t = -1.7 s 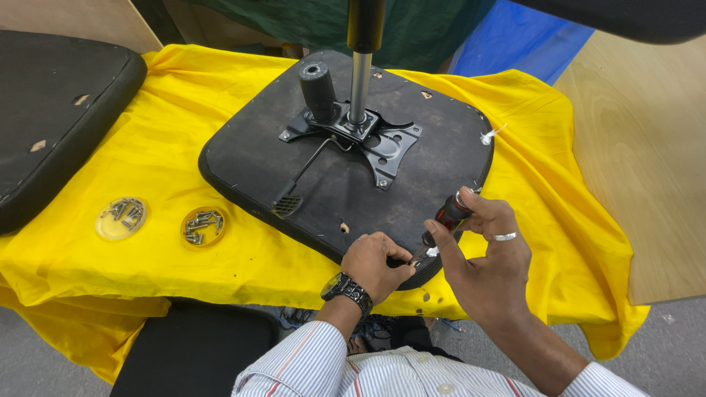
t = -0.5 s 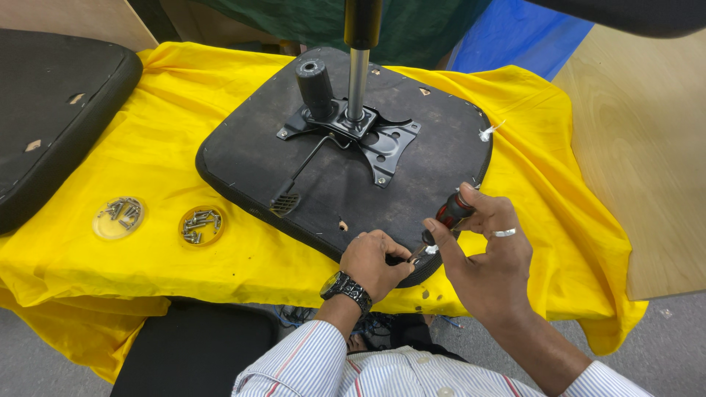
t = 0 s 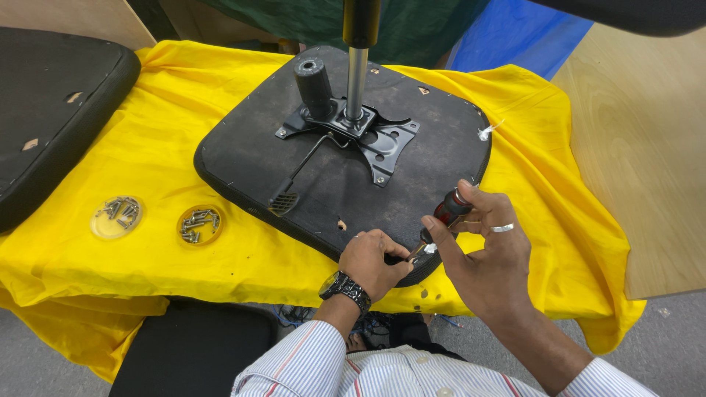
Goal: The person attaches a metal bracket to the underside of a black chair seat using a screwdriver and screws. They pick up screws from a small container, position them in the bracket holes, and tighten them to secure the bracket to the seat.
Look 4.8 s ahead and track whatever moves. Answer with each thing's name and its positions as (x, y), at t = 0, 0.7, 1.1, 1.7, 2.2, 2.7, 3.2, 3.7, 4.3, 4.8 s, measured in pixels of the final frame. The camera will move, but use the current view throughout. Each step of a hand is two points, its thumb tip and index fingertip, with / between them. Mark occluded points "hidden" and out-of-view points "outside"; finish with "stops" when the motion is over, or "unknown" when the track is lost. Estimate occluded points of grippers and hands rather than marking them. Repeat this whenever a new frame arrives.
right hand: (432, 226)/(463, 187) (429, 227)/(455, 188) (431, 226)/(456, 186) (429, 223)/(457, 186) (430, 222)/(456, 181) (430, 222)/(455, 180) (428, 226)/(455, 185) (424, 226)/(448, 190) (422, 223)/(441, 187) (426, 223)/(442, 185)

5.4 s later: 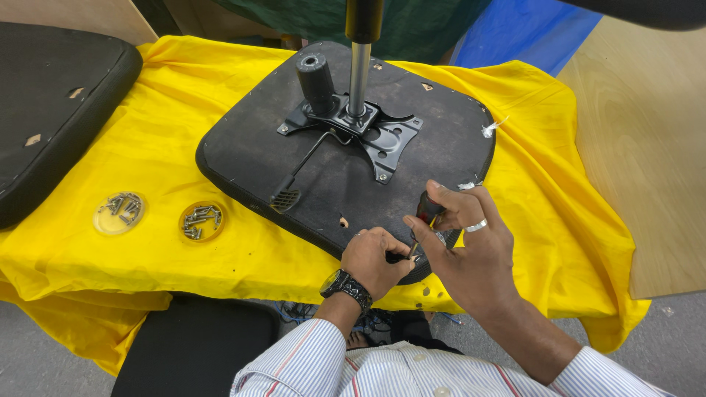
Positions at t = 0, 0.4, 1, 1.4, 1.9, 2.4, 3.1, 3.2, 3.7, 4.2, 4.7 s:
right hand: (414, 225)/(433, 185) (417, 222)/(435, 182) (412, 215)/(424, 180) (407, 224)/(417, 189) (418, 220)/(432, 182) (412, 224)/(425, 186) (408, 223)/(428, 186) (410, 221)/(428, 184) (409, 222)/(427, 187) (416, 215)/(429, 176) (413, 215)/(427, 178)

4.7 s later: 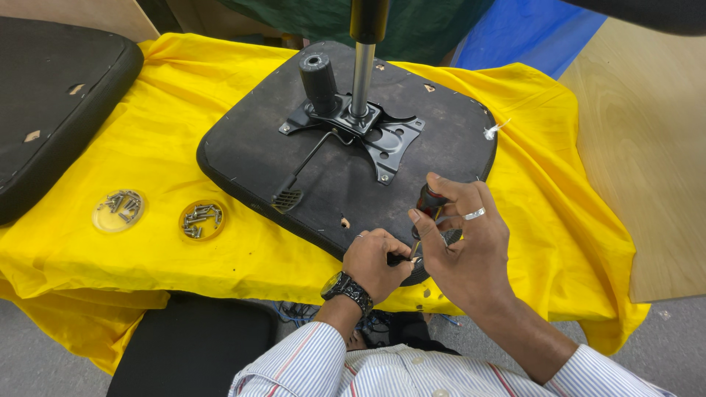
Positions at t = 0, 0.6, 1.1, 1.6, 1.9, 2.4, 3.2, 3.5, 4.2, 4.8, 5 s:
red and black screwdriver: (426, 208) (429, 212) (433, 206) (430, 217) (433, 212) (436, 215) (478, 218) (509, 225) (442, 263) (432, 282) (428, 280)
right hand: (415, 215)/(430, 179) (416, 218)/(437, 183) (423, 213)/(443, 174) (423, 226)/(446, 189) (422, 223)/(446, 185) (424, 226)/(448, 189) (497, 193)/(527, 164) (514, 189)/(518, 161) (431, 261)/(430, 238) (420, 291)/(432, 235) (419, 296)/(430, 238)

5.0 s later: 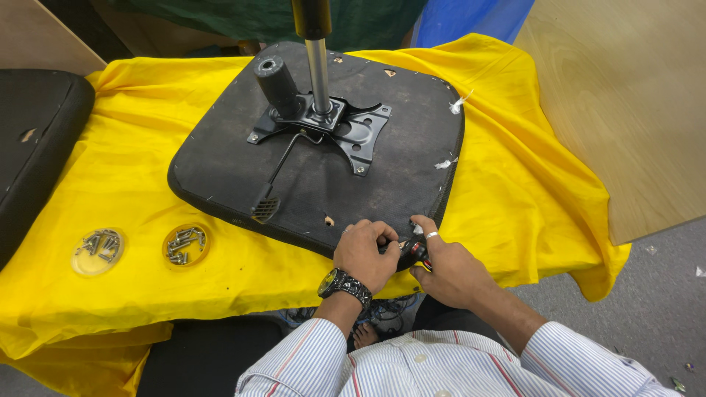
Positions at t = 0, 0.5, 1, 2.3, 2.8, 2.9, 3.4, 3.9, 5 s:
red and black screwdriver: (422, 256) (469, 278) (443, 201) (373, 213) (355, 213) (354, 214) (353, 214) (351, 208) (308, 121)
small silver screw: hidden hidden hidden hidden hidden hidden (189, 220) (201, 202) (265, 188)
left hand: (394, 245)/(392, 241) (396, 239)/(394, 240) (405, 212)/(406, 212) (256, 242)/(257, 229) (194, 250)/(183, 243) (197, 247)/(186, 237) (193, 222)/(187, 212) (204, 204)/(197, 195) (268, 192)/(269, 181)
right hand: (417, 273)/(418, 215) (416, 254)/(421, 223) (451, 163)/(446, 166) (348, 192)/(360, 192) (323, 193)/(341, 196) (324, 194)/(341, 196) (327, 189)/(343, 192) (321, 181)/(336, 187) (309, 76)/(313, 84)

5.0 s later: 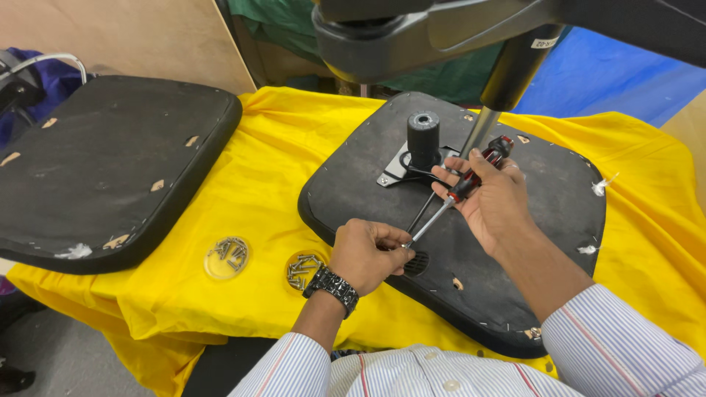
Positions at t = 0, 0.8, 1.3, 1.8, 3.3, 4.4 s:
red and black screwdriver: (462, 189) (452, 181) (441, 175) (435, 178) (430, 188) (410, 184)
small silver screw: (405, 246) (401, 245) (398, 245) (394, 247) (382, 232) (380, 236)
left hand: (410, 253)/(408, 239) (405, 253)/(402, 238) (402, 255)/(398, 236) (401, 253)/(394, 238) (388, 236)/(387, 227) (381, 240)/(386, 222)
right hand: (479, 149)/(475, 154) (461, 143)/(468, 143) (434, 151)/(454, 142) (428, 166)/(463, 116) (434, 179)/(469, 140) (405, 183)/(435, 133)

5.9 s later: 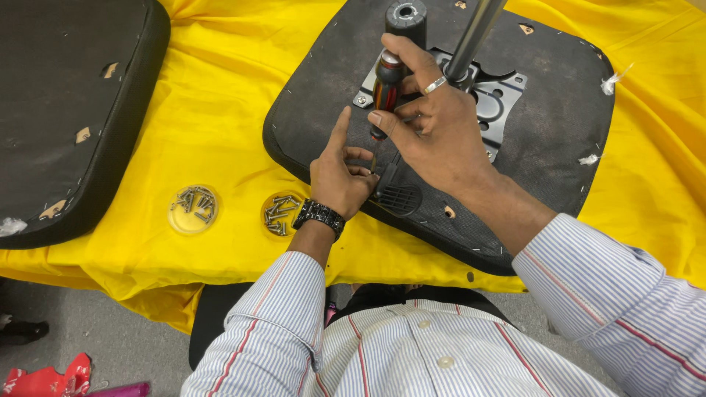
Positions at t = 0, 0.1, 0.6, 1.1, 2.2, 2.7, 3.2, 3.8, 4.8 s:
red and black screwdriver: (383, 107) (381, 107) (380, 107) (378, 109) (363, 135) (377, 123) (375, 124) (379, 121) (375, 126)
left hand: (375, 180)/(345, 106) (374, 179)/(345, 108) (373, 182)/(342, 115) (370, 189)/(359, 134) (377, 188)/(356, 134) (380, 188)/(355, 139) stops
right hand: (376, 117)/(391, 37) (373, 118)/(385, 40) (373, 119)/(382, 43) (372, 121)/(379, 45) (359, 151)/(363, 89) (369, 127)/(384, 73) (366, 132)/(378, 80) (373, 131)/(382, 73) (362, 135)/(374, 81)

